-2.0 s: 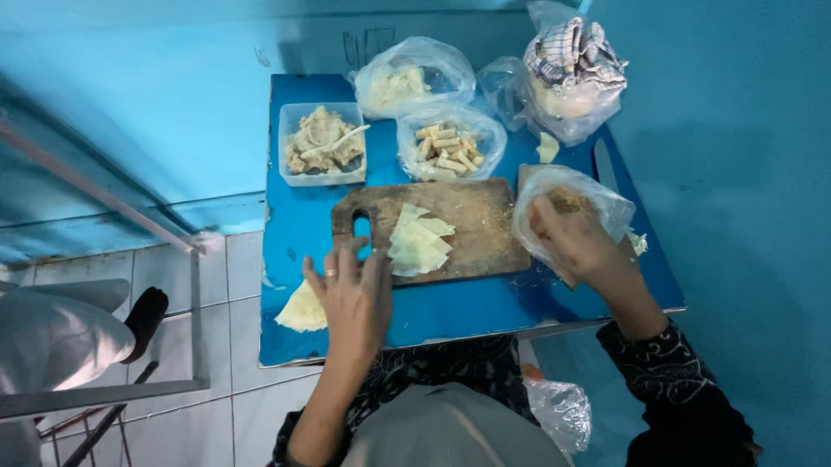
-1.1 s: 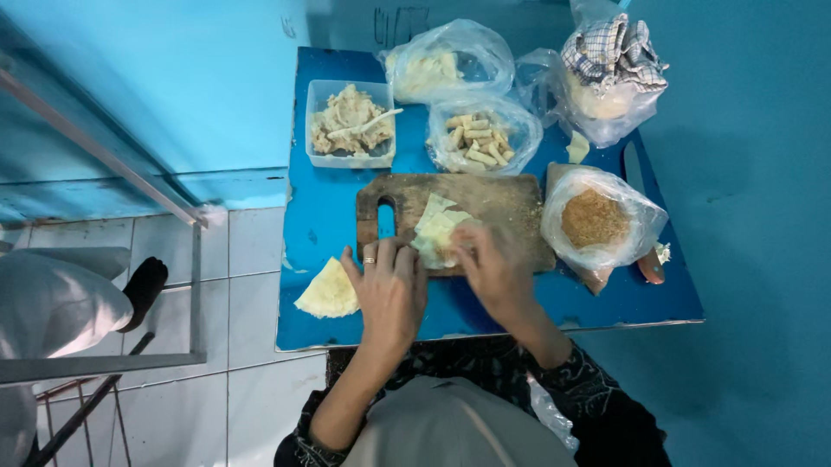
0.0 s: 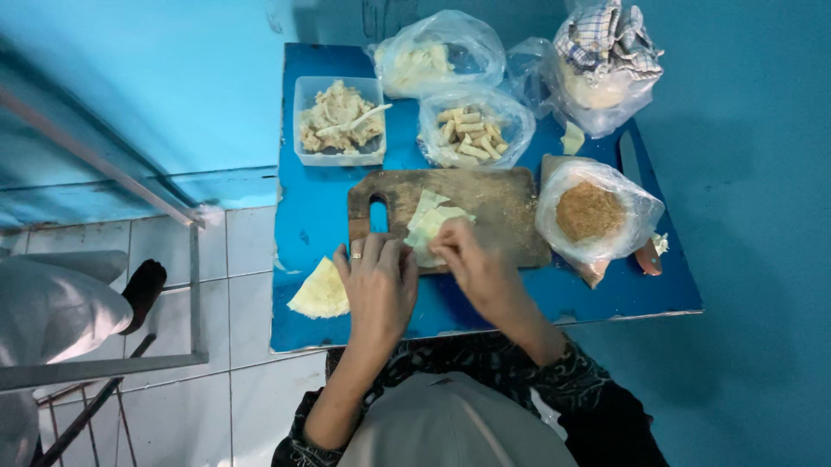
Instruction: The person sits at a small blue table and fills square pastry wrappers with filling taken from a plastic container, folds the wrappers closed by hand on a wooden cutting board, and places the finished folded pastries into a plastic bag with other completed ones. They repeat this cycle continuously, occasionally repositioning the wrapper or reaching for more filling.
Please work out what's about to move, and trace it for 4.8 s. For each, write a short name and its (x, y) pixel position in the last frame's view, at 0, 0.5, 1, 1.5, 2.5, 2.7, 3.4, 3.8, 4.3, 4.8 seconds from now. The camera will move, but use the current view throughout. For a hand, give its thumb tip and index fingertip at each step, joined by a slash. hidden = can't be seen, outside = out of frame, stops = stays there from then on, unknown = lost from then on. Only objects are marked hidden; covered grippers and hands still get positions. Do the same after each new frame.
pale yellow pastry wrapper: (427, 240) (437, 241) (441, 236) (441, 234) (437, 235) (436, 235) (435, 223) (438, 220) (438, 217) (435, 212)
left hand: (409, 255)/(404, 251) (415, 252)/(407, 248) (427, 263)/(431, 245) (428, 254)/(422, 243) (419, 271)/(418, 257) (420, 265)/(421, 254) (425, 244)/(425, 241) (425, 243)/(424, 236) stops
right hand: (435, 248)/(443, 234) (466, 254)/(475, 239) (461, 249)/(470, 240) (457, 246)/(466, 234) (454, 253)/(448, 242) (457, 263)/(445, 246) (446, 240)/(448, 233) (444, 245)/(443, 238) (440, 248)/(444, 239) (438, 237)/(441, 226)

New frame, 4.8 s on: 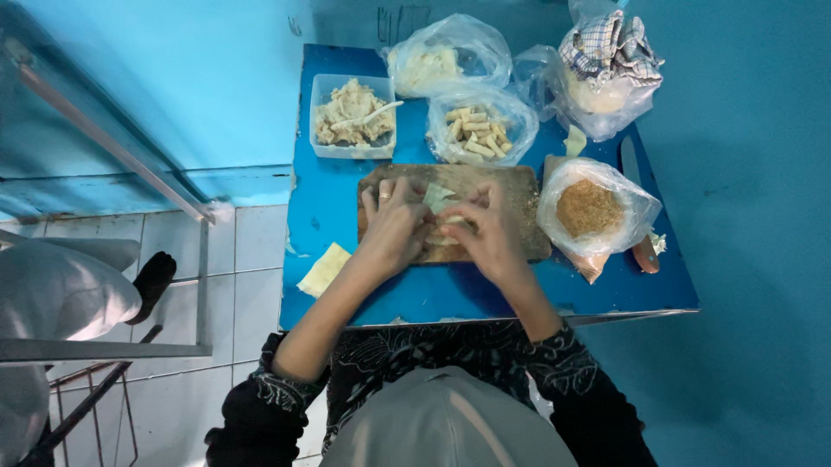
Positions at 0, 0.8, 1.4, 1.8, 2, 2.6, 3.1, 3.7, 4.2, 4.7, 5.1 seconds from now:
left hand: (429, 232)/(430, 225) (421, 235)/(424, 189) (424, 233)/(421, 192) (424, 233)/(435, 211) (425, 236)/(419, 229) (404, 239)/(396, 232) (420, 239)/(407, 223) (425, 232)/(420, 224) (427, 237)/(434, 208) (421, 245)/(418, 240) (427, 228)/(424, 219)
right hand: (441, 230)/(444, 219) (444, 213)/(446, 204) (437, 209)/(451, 198) (495, 119)/(496, 107) (566, 157)/(580, 141) (566, 210)/(576, 195) (443, 222)/(453, 207) (462, 229)/(473, 216) (454, 224)/(453, 215) (455, 237)/(449, 226) (448, 223)/(454, 217)

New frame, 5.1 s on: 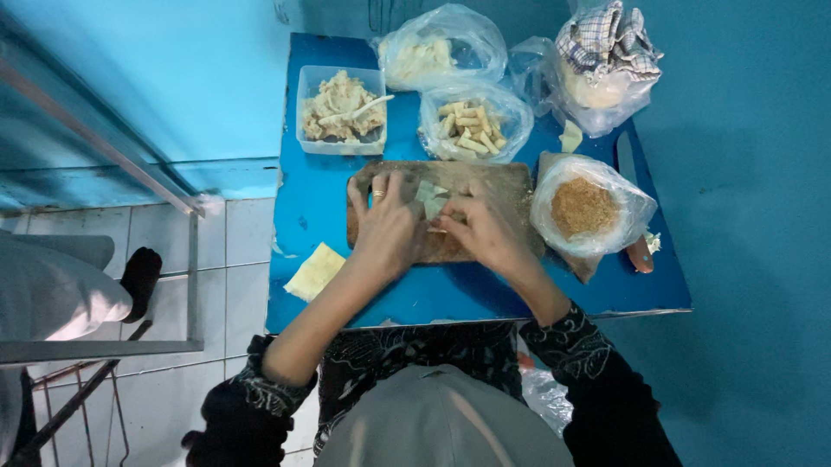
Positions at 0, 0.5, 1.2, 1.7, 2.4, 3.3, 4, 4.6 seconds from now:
pale yellow pastry wrapper: (432, 208) (430, 206) (428, 200) (430, 198) (430, 197) hidden (509, 135) (538, 170)
left hand: (420, 228)/(416, 219) (412, 228)/(411, 222) (423, 223)/(419, 211) (422, 213)/(421, 205) (412, 222)/(404, 176) (414, 222)/(403, 176) (464, 176)/(469, 152) (509, 204)/(517, 186)
right hand: (440, 224)/(447, 217) (440, 226)/(441, 218) (434, 218)/(438, 208) (436, 208)/(435, 188) (434, 210)/(441, 188) (486, 144)/(496, 126) (514, 151)/(508, 130) (521, 203)/(524, 180)

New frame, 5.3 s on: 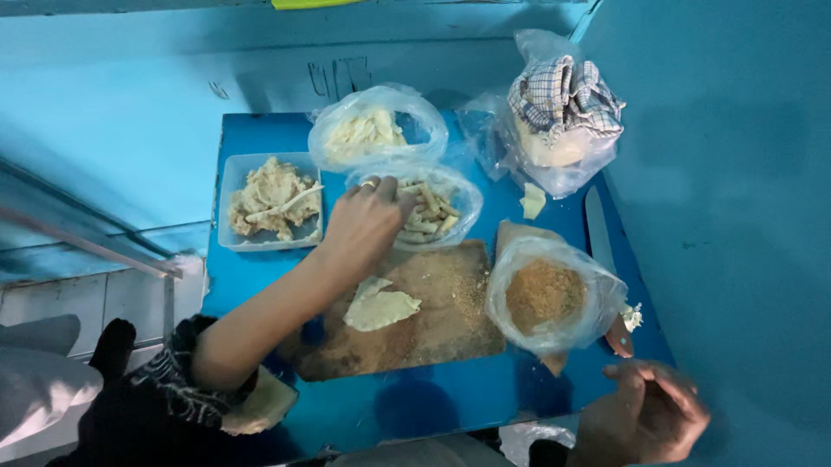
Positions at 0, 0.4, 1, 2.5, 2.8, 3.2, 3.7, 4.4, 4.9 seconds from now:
small rolled pastry: hidden hidden hidden (416, 412) (406, 427) (399, 426) (391, 405) hidden hidden
left hand: (393, 217)/(405, 200) (412, 228)/(421, 210) (415, 203)/(434, 186) (399, 425)/(410, 403) (386, 434)/(390, 407) (387, 439)/(384, 417) (384, 410)/(379, 392) (427, 207)/(427, 191) (341, 362)/(343, 344)
right hand: (635, 370)/(657, 379) (626, 365)/(650, 374) (626, 358)/(646, 369) (436, 398)/(443, 362) (427, 417)/(433, 378) (422, 419)/(430, 379) (427, 398)/(454, 333) (531, 381)/(565, 347) (550, 320)/(558, 304)

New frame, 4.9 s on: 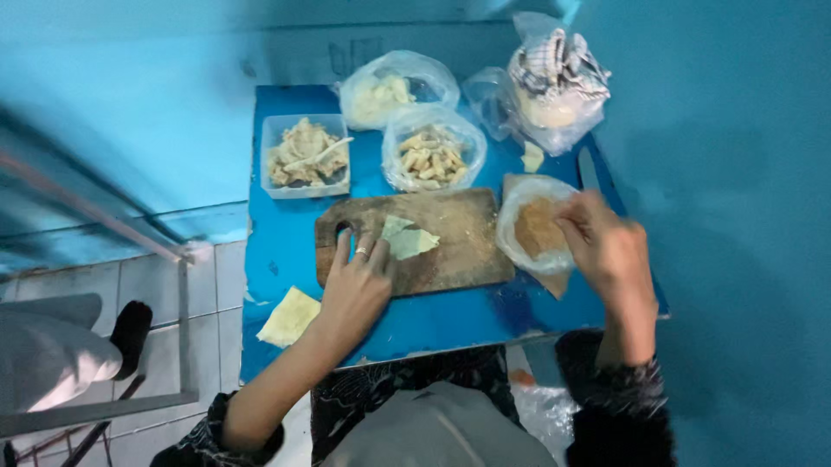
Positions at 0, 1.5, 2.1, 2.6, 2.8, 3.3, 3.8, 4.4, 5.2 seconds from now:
pale yellow pastry wrapper: (410, 241) (395, 234) (412, 240) (411, 239) (412, 240) (407, 231) (407, 237) (400, 228) (401, 225)
left hand: (384, 275)/(385, 262) (377, 254)/(373, 245) (387, 241)/(385, 227) (388, 248)/(391, 227) (385, 249)/(387, 232) (393, 248)/(388, 233) (385, 271)/(389, 256) (392, 253)/(384, 242) (388, 237)/(385, 224)
right hand: (562, 220)/(569, 204) (402, 251)/(396, 232) (427, 236)/(434, 230) (422, 243)/(426, 219) (424, 241)/(432, 234) (410, 245)/(409, 233) (416, 255)/(408, 238) (405, 243)/(403, 233) (408, 242)/(405, 232)

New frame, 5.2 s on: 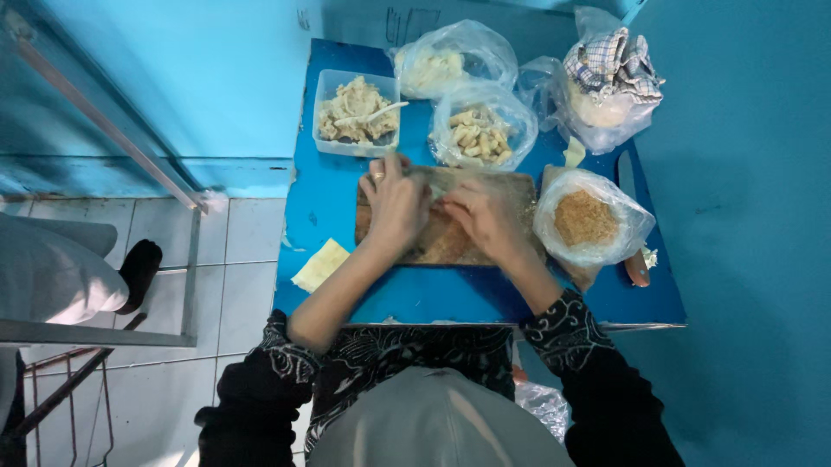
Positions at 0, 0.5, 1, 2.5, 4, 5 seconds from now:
pale yellow pastry wrapper: (436, 196) (437, 191) (435, 187) (437, 189) (425, 237) (419, 250)
left hand: (426, 203)/(426, 190) (424, 195)/(427, 185) (362, 197)/(353, 157) (420, 198)/(418, 189) (414, 249)/(411, 240) (407, 263)/(410, 255)
right hand: (447, 210)/(445, 200) (445, 203)/(445, 195) (436, 162)/(443, 159) (448, 197)/(450, 189) (450, 201)/(429, 174) (462, 239)/(424, 224)

